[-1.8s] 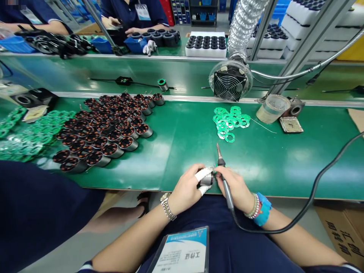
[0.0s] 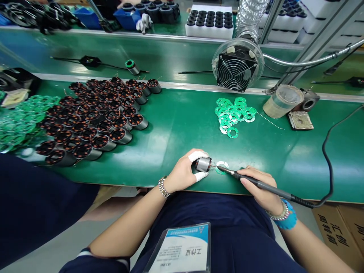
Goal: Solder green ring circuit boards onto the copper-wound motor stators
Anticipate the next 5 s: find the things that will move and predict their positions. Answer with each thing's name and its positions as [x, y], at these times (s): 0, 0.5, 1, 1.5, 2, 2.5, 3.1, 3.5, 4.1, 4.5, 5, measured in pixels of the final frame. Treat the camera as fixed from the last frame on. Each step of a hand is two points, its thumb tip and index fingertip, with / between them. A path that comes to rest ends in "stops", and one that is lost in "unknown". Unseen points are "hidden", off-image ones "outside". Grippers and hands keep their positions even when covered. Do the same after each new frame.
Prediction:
soldering iron: [256, 182] [256, 186] [270, 180] [283, 148] [251, 174] [221, 177] [223, 174] [222, 174] [220, 180] [228, 185] [230, 189]
copper-wound motor stator: [203, 165] [204, 164] [205, 165] [203, 163] [208, 171] [207, 171] [208, 172] [208, 172] [204, 172] stops
green ring circuit board: [222, 168] [222, 168] [222, 168] [222, 168] [227, 167] [210, 168] stops
left hand: [206, 172]/[208, 158] [206, 172]/[209, 159] [206, 172]/[209, 159] [209, 173]/[207, 157] [214, 183]/[211, 161] [208, 179]/[205, 164] [191, 165]/[192, 162] [204, 171]/[203, 170] [203, 173]/[199, 172] stops
right hand: [242, 178]/[237, 175] [241, 181]/[235, 178] [255, 174]/[251, 168] [270, 139]/[267, 130] [231, 169]/[234, 157] [203, 181]/[203, 164] [205, 184]/[202, 166] [204, 182]/[202, 164] [208, 173]/[201, 168] [214, 177]/[207, 170] [216, 179]/[208, 173]

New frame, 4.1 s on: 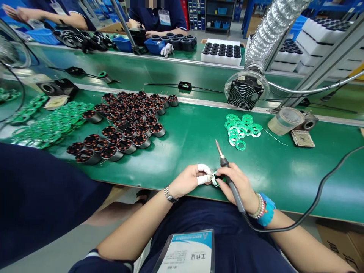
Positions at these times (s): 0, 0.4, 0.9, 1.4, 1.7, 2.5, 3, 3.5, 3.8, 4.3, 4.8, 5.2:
soldering iron: [232, 187] [239, 191] [242, 196] [257, 196] [258, 196] [237, 186] [237, 188] [237, 188] [237, 188] [264, 203] [260, 201] [241, 185]
right hand: [220, 180]/[215, 175] [225, 184]/[221, 176] [228, 186]/[222, 179] [240, 190]/[231, 186] [241, 190]/[232, 187] [222, 185]/[222, 172] [222, 185]/[222, 172] [222, 185]/[223, 171] [222, 185]/[223, 171] [246, 196]/[239, 187] [243, 195]/[235, 192] [228, 186]/[222, 174]

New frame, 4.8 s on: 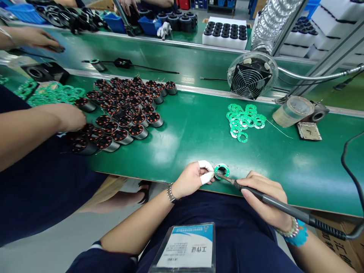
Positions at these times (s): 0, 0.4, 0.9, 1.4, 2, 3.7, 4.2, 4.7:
soldering iron: [263, 196] [243, 178] [240, 180] [238, 184] [268, 202] [254, 141] [259, 160] [247, 178]
copper-wound motor stator: [221, 172] [222, 173] [223, 173] [222, 173] [223, 172] [227, 60] [162, 68] [162, 68]
green ring circuit board: [222, 171] [222, 172] [224, 172] [222, 171] [223, 170] [228, 54] [161, 64] [161, 64]
copper-wound motor stator: [171, 88] [171, 88] [171, 88] [171, 88] [171, 88] hidden [174, 87] [203, 157]
green ring circuit board: [243, 137] [243, 137] [243, 137] [243, 137] [243, 137] [246, 131] [245, 149] [236, 168]
left hand: [217, 177]/[213, 174] [217, 175]/[213, 173] [214, 179]/[215, 179] [223, 177]/[218, 178] [218, 177]/[216, 178] [212, 77]/[202, 61] [178, 94]/[176, 91] [194, 173]/[198, 144]
right hand: [245, 190]/[237, 185] [229, 179]/[223, 167] [226, 178]/[225, 165] [226, 174]/[220, 171] [249, 194]/[242, 185] [247, 141]/[246, 132] [248, 158]/[248, 148] [238, 173]/[234, 165]

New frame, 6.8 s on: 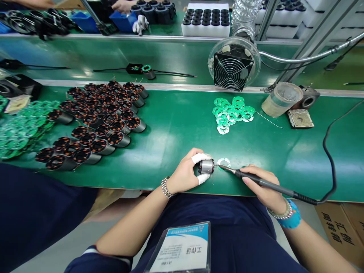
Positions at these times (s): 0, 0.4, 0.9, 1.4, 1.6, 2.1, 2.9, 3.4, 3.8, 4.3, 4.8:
soldering iron: [259, 180] [261, 182] [257, 183] [239, 173] [229, 178] [229, 182] [224, 171] [215, 177] [239, 182] [242, 185] [225, 170]
green ring circuit board: [224, 164] [224, 164] [224, 164] [219, 171] [211, 179] [209, 179] [209, 167] [204, 170] [208, 167] stops
left hand: [206, 173]/[212, 160] [206, 174]/[212, 160] [207, 174]/[212, 160] [210, 178]/[206, 163] [206, 178]/[203, 164] [196, 174]/[199, 169] [202, 171]/[203, 171] [203, 168]/[201, 168] [202, 167]/[199, 167] [202, 167]/[198, 166] [198, 170]/[199, 169]
right hand: [244, 177]/[240, 173] [245, 178]/[241, 174] [242, 174]/[236, 169] [217, 175]/[217, 160] [209, 185]/[208, 170] [212, 191]/[207, 173] [207, 175]/[204, 159] [203, 168]/[194, 167] [222, 176]/[214, 167] [224, 181]/[214, 178] [209, 173]/[203, 161]

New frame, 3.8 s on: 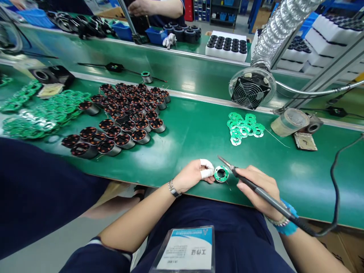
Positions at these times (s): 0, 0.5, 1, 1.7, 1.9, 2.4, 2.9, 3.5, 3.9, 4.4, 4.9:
soldering iron: [257, 190] [260, 193] [240, 178] [243, 189] [238, 184] [263, 199] [267, 200] [245, 186] [247, 192] [247, 195] [269, 210]
copper-wound motor stator: [221, 175] [220, 175] [223, 175] [225, 182] stops
green ring circuit board: [221, 174] [221, 173] [223, 173] [225, 181] stops
left hand: [219, 173]/[213, 172] [218, 172]/[213, 172] [213, 176]/[214, 174] [226, 179]/[222, 178] [227, 181]/[221, 179] [223, 178]/[219, 179] [223, 177]/[219, 179] [217, 186]/[218, 183] [227, 184]/[222, 183] [223, 183]/[219, 183] [221, 182]/[218, 182]
right hand: [240, 183]/[235, 174] [242, 188]/[234, 184] [224, 180]/[220, 167] [229, 179]/[225, 173] [226, 176]/[220, 170] [246, 192]/[242, 182] [250, 194]/[242, 189] [231, 186]/[228, 174] [232, 183]/[228, 175] [232, 185]/[227, 181] [249, 202]/[241, 195]

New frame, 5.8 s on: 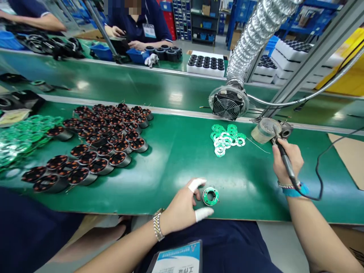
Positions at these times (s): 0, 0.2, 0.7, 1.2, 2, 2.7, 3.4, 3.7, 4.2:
soldering iron: [284, 158] [267, 155] [226, 157] [230, 172] [224, 195] [232, 204] [248, 201] stops
copper-wound motor stator: [210, 197] [209, 188] [184, 95] [163, 112] stops
green ring circuit board: [210, 196] [210, 186] [184, 92] [162, 109] stops
copper-wound motor stator: [139, 145] [139, 145] [140, 145] [140, 145] [193, 186] [199, 201] [199, 191] stops
green ring circuit board: [220, 152] [220, 152] [218, 149] [222, 158] [212, 185] [215, 188] stops
left hand: [211, 209]/[208, 184] [208, 200]/[215, 177] [189, 103]/[181, 93] [146, 145]/[139, 140] [200, 196]/[192, 181] [203, 211]/[204, 193] [200, 200]/[205, 184] stops
right hand: [274, 150]/[276, 140] [260, 146]/[257, 139] [221, 155]/[217, 152] [222, 168]/[219, 164] [213, 189]/[209, 182] [220, 196]/[216, 191] [234, 197]/[229, 194] stops

